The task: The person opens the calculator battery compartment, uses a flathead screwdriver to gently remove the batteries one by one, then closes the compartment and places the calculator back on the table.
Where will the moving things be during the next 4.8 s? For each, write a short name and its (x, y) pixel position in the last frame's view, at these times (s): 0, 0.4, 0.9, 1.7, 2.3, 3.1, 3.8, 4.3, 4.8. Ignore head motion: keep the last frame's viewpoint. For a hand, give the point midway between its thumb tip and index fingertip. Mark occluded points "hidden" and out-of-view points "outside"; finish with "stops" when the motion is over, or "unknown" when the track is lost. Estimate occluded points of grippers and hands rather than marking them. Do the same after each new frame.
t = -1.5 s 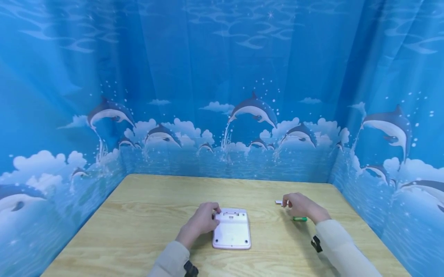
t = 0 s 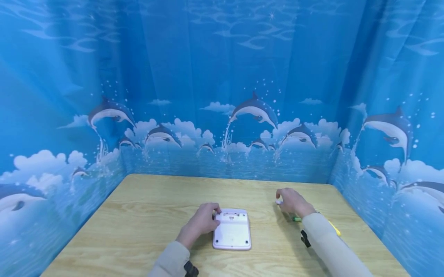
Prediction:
small white battery cover: (280, 202) (280, 202) (279, 202) (277, 204) (273, 204) (263, 204) (248, 202) (237, 204) (229, 208)
right hand: (277, 202) (279, 203) (278, 203) (277, 205) (273, 205) (261, 203) (247, 203) (237, 204) (227, 207)

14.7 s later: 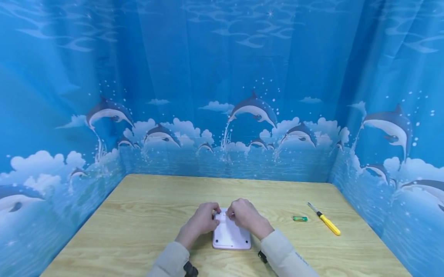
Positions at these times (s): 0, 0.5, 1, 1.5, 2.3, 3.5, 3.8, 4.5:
right hand: (230, 217) (229, 217) (229, 217) (230, 215) (230, 216) (237, 216) stops

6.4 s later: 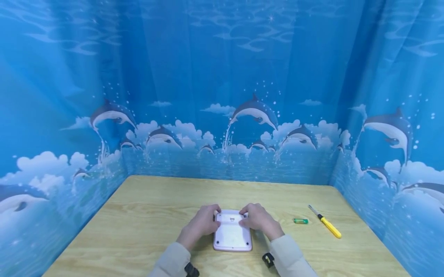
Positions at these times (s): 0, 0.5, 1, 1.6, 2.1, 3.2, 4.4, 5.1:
white and pink calculator: (232, 230) (232, 230) (232, 230) (232, 229) (232, 226) (234, 225) (230, 214) (229, 211)
left hand: (220, 219) (218, 220) (218, 224) (219, 225) (220, 220) (222, 218) (229, 208) (227, 207)

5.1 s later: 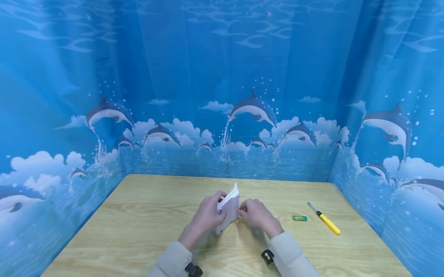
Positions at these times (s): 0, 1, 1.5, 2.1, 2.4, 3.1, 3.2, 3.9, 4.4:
left hand: (226, 206) (232, 211) (237, 220) (229, 209) (215, 200) stops
right hand: (237, 214) (240, 192) (241, 195) (244, 197) (244, 198) (241, 197) (241, 198) (242, 196) (244, 200)

